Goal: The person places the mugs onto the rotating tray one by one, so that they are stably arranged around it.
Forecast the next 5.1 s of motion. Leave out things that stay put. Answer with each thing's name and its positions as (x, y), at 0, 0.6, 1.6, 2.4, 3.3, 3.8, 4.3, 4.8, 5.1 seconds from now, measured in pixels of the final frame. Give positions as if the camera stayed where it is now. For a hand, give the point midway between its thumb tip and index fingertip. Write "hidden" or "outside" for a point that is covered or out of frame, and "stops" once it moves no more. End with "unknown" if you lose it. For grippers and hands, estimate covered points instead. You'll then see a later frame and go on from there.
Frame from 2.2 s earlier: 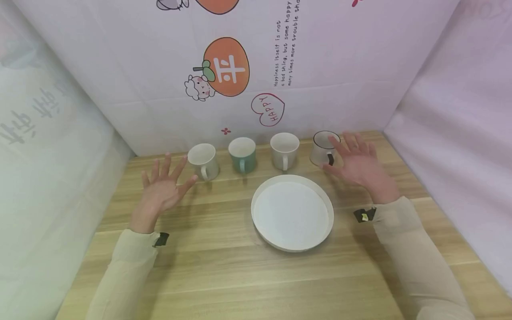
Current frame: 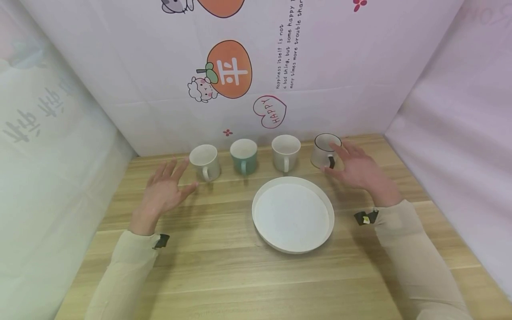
left hand: (197, 171) (197, 172) (202, 180) (208, 184) (218, 188) (224, 191) (231, 193) (237, 196) (240, 198)

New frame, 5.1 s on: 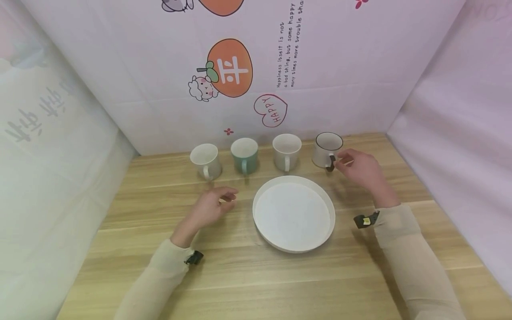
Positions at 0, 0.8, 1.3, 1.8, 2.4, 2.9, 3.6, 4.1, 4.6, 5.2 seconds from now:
left hand: (241, 198) (249, 202) (254, 204) (258, 207) stops

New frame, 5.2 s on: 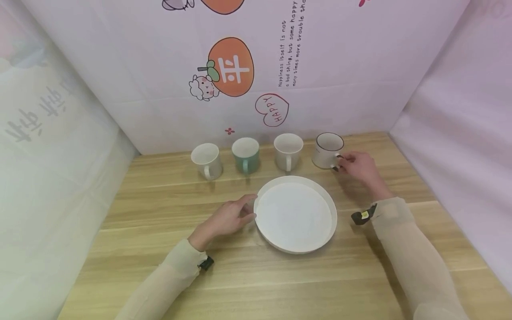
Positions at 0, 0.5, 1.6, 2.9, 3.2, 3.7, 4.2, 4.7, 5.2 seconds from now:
white mug with black rim and handle: (328, 150) (330, 150) (328, 153) (314, 164) (306, 171) (295, 178) (284, 185) (280, 187) (277, 189)
right hand: (344, 160) (347, 160) (348, 162) (339, 174) (332, 178) (321, 184) (311, 190) (306, 193) (304, 196)

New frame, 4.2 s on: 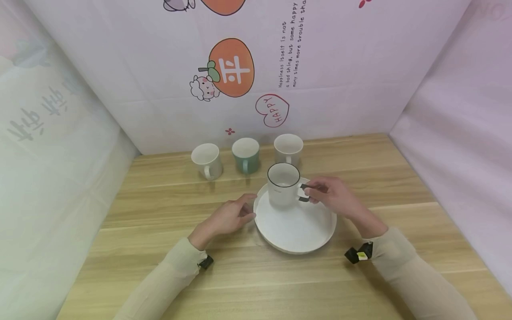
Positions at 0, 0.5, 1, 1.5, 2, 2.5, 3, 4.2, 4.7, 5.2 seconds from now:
white mug with black rim and handle: (283, 185) (279, 187) (276, 190) (275, 192) (275, 192) (274, 192) (273, 193) stops
right hand: (310, 190) (306, 194) (303, 196) (301, 198) (301, 197) (302, 188) (301, 184) (304, 173) (312, 167) (315, 164)

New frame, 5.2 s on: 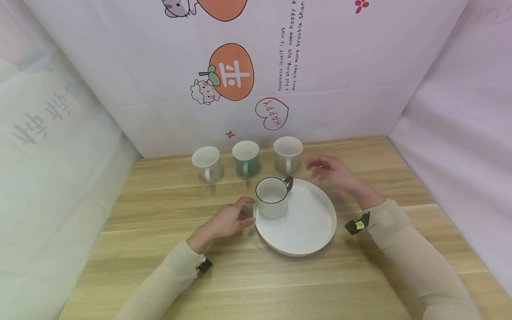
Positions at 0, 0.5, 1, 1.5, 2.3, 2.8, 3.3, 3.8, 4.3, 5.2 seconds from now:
right hand: (314, 166) (316, 165) (318, 164) (316, 162) (312, 161) (307, 160) (300, 163) (298, 167) stops

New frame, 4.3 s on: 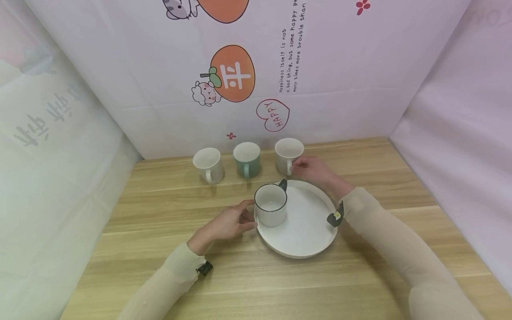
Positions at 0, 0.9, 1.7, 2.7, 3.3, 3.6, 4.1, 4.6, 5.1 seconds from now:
right hand: (297, 170) (298, 170) (302, 169) (315, 162) stops

